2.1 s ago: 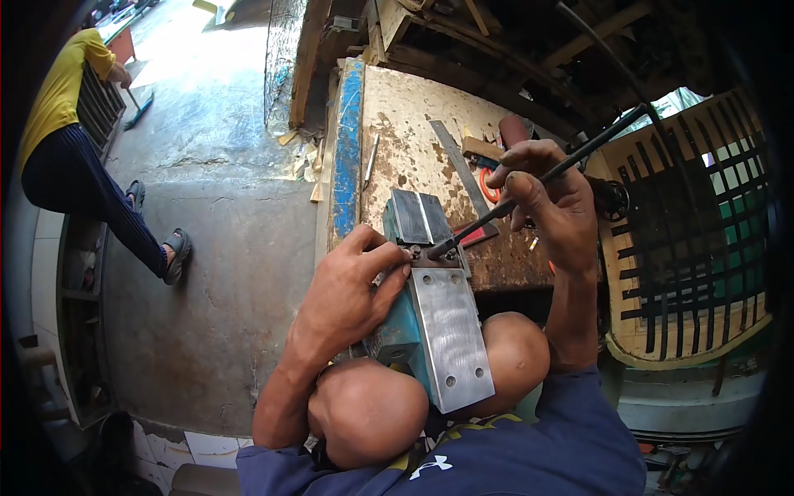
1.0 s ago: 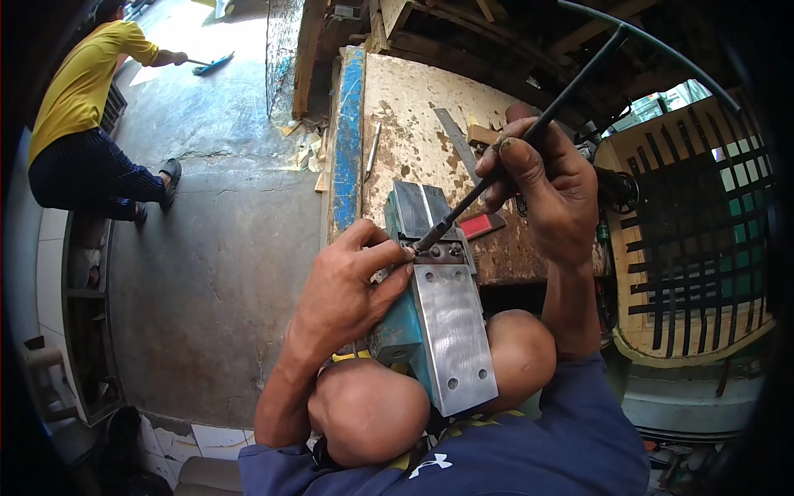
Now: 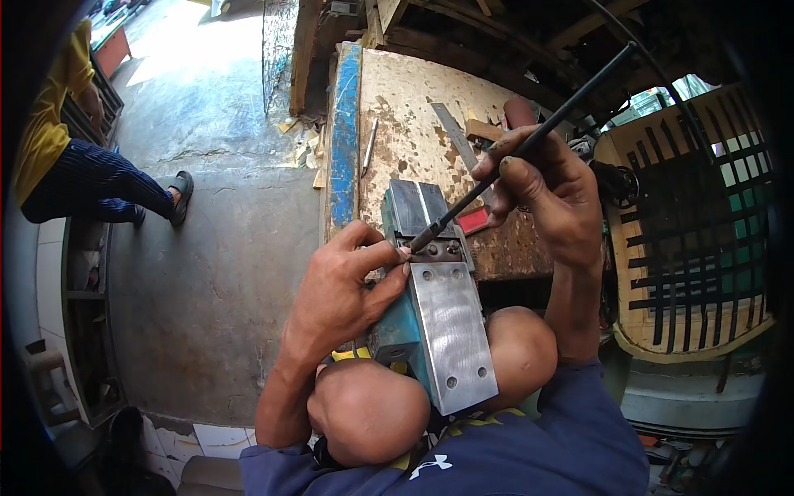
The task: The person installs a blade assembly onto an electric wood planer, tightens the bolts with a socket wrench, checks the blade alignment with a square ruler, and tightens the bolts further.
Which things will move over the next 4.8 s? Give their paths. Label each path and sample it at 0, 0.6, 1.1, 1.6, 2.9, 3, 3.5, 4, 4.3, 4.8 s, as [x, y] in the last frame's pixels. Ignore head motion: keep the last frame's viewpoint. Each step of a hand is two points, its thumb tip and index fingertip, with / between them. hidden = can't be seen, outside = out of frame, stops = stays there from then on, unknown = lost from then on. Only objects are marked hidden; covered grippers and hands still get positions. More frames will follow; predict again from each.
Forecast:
black T-handle socket wrench: [536, 136] [515, 126] [520, 132] [518, 126] [570, 171] [561, 163] [569, 162] [567, 155] [551, 147] [553, 147]
right hand: [511, 166]/[499, 151] [502, 161]/[490, 128] [511, 147]/[485, 115] [501, 163]/[494, 125] [555, 160]/[545, 128] [561, 165]/[544, 130] [548, 178]/[541, 135] [545, 176]/[537, 138] [548, 162]/[531, 139] [545, 167]/[537, 139]

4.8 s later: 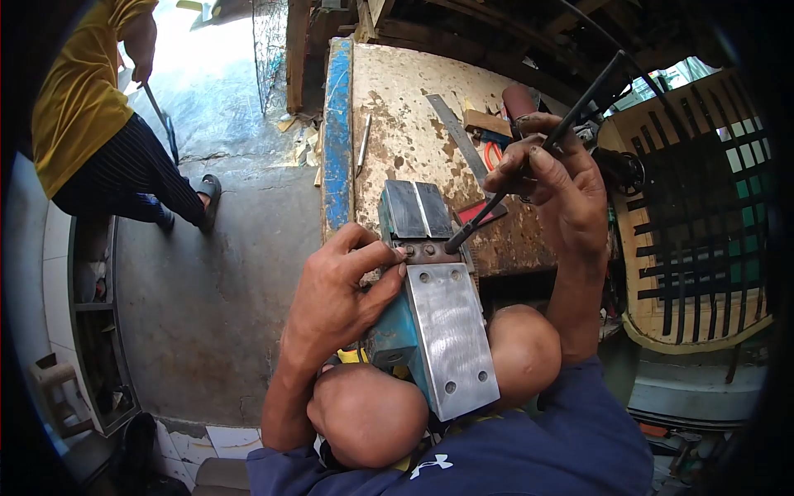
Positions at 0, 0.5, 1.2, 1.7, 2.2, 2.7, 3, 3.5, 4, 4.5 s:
teal electric wood planer: [429, 295] [427, 294] [425, 293] [425, 288] [412, 258] [413, 252] [412, 248] [417, 257] stops
black T-handle socket wrench: [548, 141] [540, 137] [471, 152] stops
left hand: [396, 272]/[399, 255] [393, 271]/[394, 253] [408, 249]/[385, 229] [400, 254]/[378, 226] [366, 193]/[361, 186] [368, 192]/[357, 185] [372, 189]/[360, 184] [378, 199]/[363, 189] [357, 188]/[362, 190] [352, 190]/[356, 194]
right hand: [542, 162]/[533, 131] [522, 152]/[519, 135] [483, 180]/[488, 165] [479, 225]/[440, 222] [451, 184]/[421, 183] [452, 186]/[428, 178] [449, 182]/[426, 181] [454, 189]/[433, 186] [468, 207]/[461, 189] [491, 221]/[478, 189]

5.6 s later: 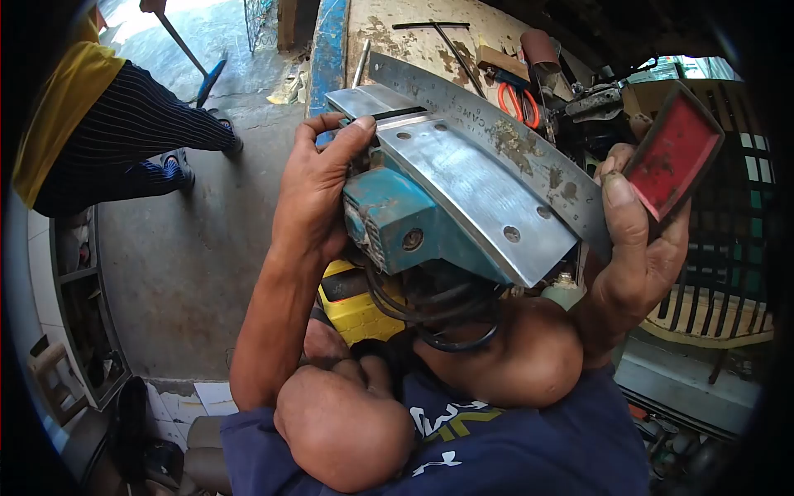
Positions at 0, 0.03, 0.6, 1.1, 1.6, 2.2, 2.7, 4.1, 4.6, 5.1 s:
teal electric wood planer: [437, 205] [437, 206] [438, 207] [438, 208] [437, 208] [435, 207] [432, 208] [425, 236] [428, 268] [431, 263]
steel try square with red handle: [540, 159] [539, 161] [533, 164] [529, 160] [531, 158] [532, 147] [515, 168] [485, 119] [483, 128] [483, 128]
right hand: [617, 185]/[638, 129] [616, 185]/[637, 128] [608, 192]/[625, 133] [610, 206]/[624, 133] [610, 191]/[621, 133] [623, 198]/[632, 128] [614, 232]/[619, 136] [495, 207]/[485, 158] [485, 207]/[470, 196] [503, 172]/[492, 160]

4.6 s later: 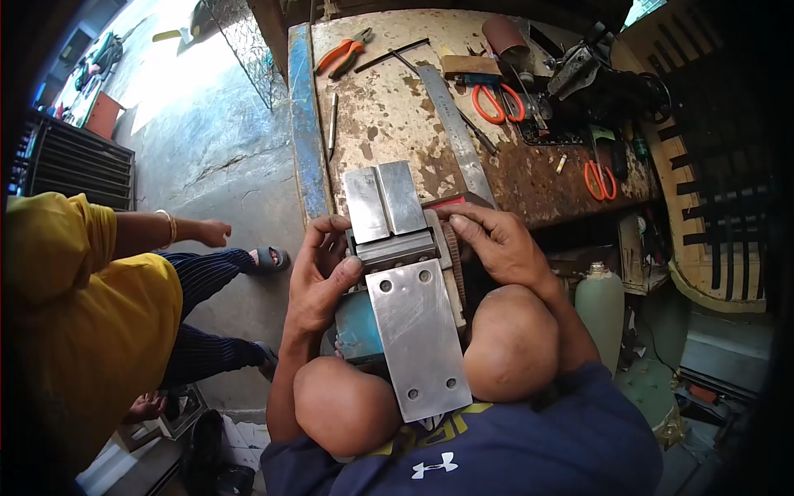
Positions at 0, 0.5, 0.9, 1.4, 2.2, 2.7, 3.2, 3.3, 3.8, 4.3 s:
screwdriver: hidden hidden hidden hidden [498, 243] [473, 251] [480, 253] [482, 254] [419, 270] [338, 291]
right hand: [453, 224]/[442, 216] [462, 186]/[457, 175] [490, 99]/[498, 87] [527, 103]/[532, 92] [540, 270]/[512, 234] [524, 273]/[489, 240] [529, 283]/[501, 246] [526, 285]/[501, 252] [487, 310]/[438, 269] [385, 335]/[394, 322]

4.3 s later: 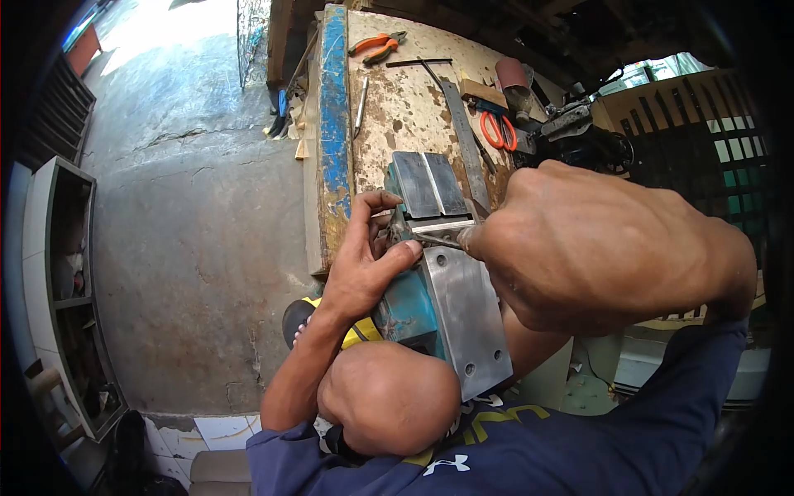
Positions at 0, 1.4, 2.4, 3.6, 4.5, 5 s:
teal electric wood planer: [440, 279] [448, 322] [446, 276] [439, 273] [440, 159] [441, 149]
steel try square with red handle: [466, 146] [466, 146] [466, 146] [499, 161] [458, 75] [549, 125]
screwdriver: [462, 246] hidden [504, 197] hidden [516, 205] [516, 205]
left hand: [417, 247]/[396, 200] [424, 248]/[398, 196] [416, 246]/[398, 200] [421, 285]/[378, 215] [425, 127]/[396, 79] [406, 119]/[386, 76]
right hand: [529, 280]/[525, 272] [549, 296]/[542, 278] [560, 213]/[550, 200] [492, 228]/[500, 197] [484, 95]/[472, 82] [615, 148]/[607, 128]

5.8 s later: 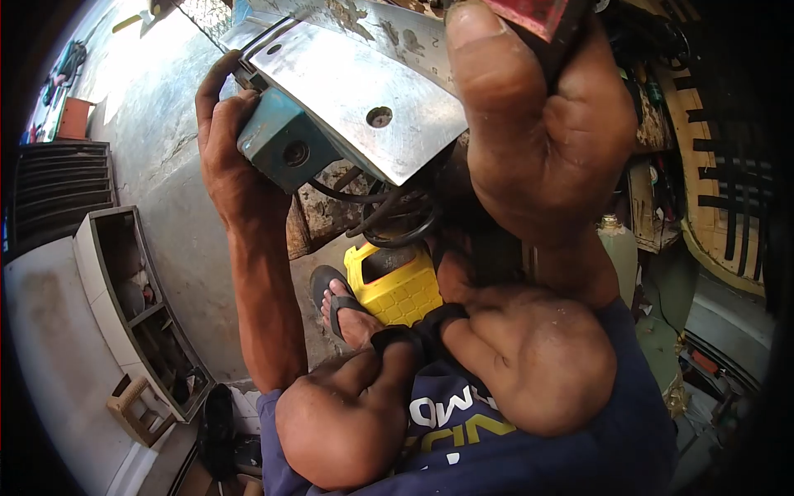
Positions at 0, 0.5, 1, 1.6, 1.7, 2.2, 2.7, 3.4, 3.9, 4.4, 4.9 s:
teal electric wood planer: [341, 112] [349, 111] [348, 108] [352, 106] [354, 106] [358, 97] [365, 96] [368, 90] stops
steel try square with red handle: [416, 40] [428, 46] [431, 46] [436, 46] [439, 46] [451, 29] [454, 21] [465, 14] stops
left hand: [240, 100]/[239, 58] [235, 95]/[236, 55] [234, 95]/[238, 56] [238, 96]/[242, 57] [239, 94]/[243, 56] [247, 85]/[254, 55] [252, 77]/[258, 53] [254, 67]/[257, 49] [258, 67]/[264, 49] [263, 66]/[267, 44] [270, 66]/[270, 39]
right hand: [552, 51]/[521, 12] [549, 53]/[520, 19] [541, 41]/[511, 15] [536, 30]/[503, 6] [533, 22]/outside outside outside [538, 2]/outside [542, 5]/outside [547, 7]/outside [537, 9]/outside

